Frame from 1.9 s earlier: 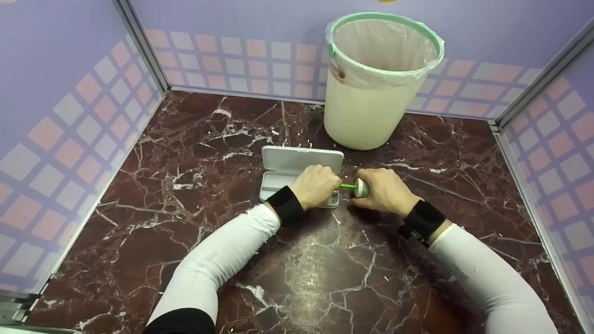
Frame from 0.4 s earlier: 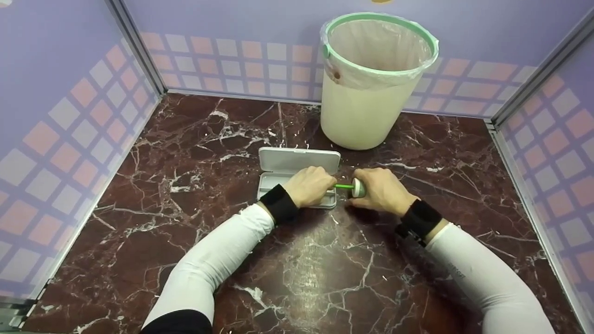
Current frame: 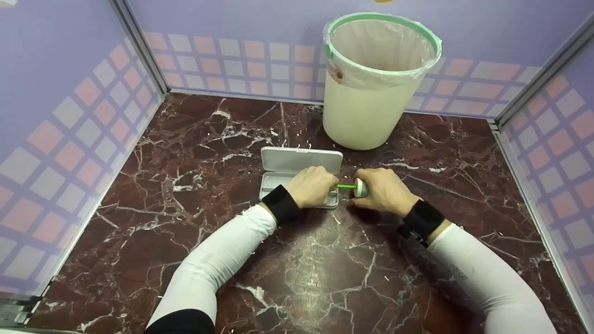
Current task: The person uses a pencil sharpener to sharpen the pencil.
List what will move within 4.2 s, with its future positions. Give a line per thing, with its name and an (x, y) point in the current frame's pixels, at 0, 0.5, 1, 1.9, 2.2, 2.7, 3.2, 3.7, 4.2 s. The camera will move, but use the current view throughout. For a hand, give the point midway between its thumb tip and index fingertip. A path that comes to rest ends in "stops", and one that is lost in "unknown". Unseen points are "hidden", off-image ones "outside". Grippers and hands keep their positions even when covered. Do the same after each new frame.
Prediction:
green pencil: (338, 186) (341, 186) (342, 186) (327, 183) (320, 177) (315, 176) (308, 175) (301, 177) (297, 181)
left hand: (324, 189) (330, 181) (329, 182) (318, 182) (314, 177) (308, 177) (302, 176) (296, 178) (289, 181)

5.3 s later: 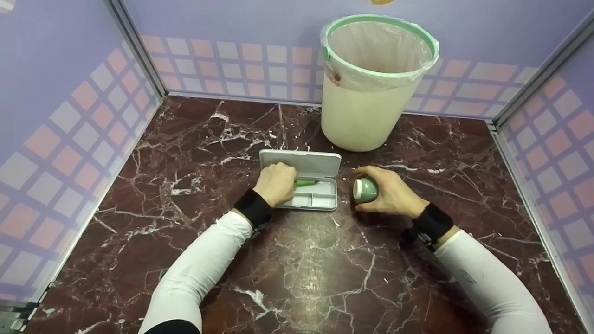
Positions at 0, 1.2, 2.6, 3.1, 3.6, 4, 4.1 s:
green pencil: (296, 184) (295, 186) (279, 192) stops
green pencil sharpener: (368, 190) (370, 191) (365, 158) (358, 157) (346, 160) (341, 157) (340, 155)
left hand: (285, 180) (288, 183) (344, 169) (352, 168) (345, 162) (340, 152) (339, 151)
right hand: (353, 187) (358, 189) (354, 156) (349, 156) (351, 152) (346, 158) (347, 159)

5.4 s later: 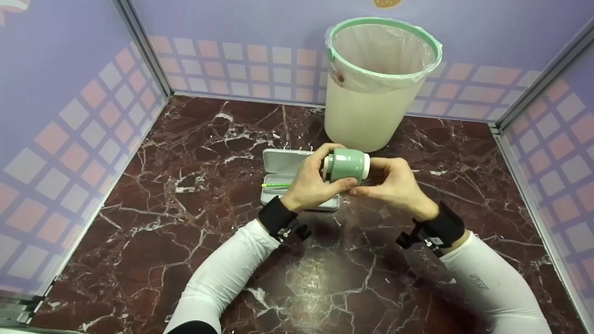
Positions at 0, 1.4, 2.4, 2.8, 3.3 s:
green pencil sharpener: (347, 166) (348, 173) (330, 162) (330, 163) hidden
clear gray shavings drawer: hidden hidden (383, 161) (399, 122) hidden
left hand: (348, 164) (349, 170) (332, 160) (333, 162) unknown
right hand: (348, 177) (350, 183) (388, 157) (403, 124) unknown

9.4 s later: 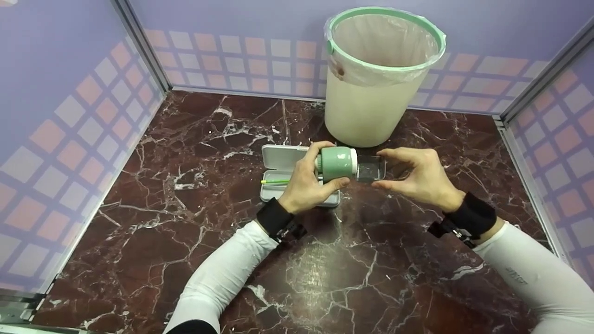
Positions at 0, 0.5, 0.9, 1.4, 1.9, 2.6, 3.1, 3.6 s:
green pencil sharpener: (337, 163) (340, 168) (350, 174) (356, 176) (361, 175) (377, 183) (381, 191) hidden
left hand: (339, 160) (343, 163) (350, 170) (356, 172) (361, 173) (373, 182) (376, 189) unknown
right hand: (374, 166) (365, 173) (357, 180) (357, 183) (362, 183) (375, 190) (378, 195) unknown

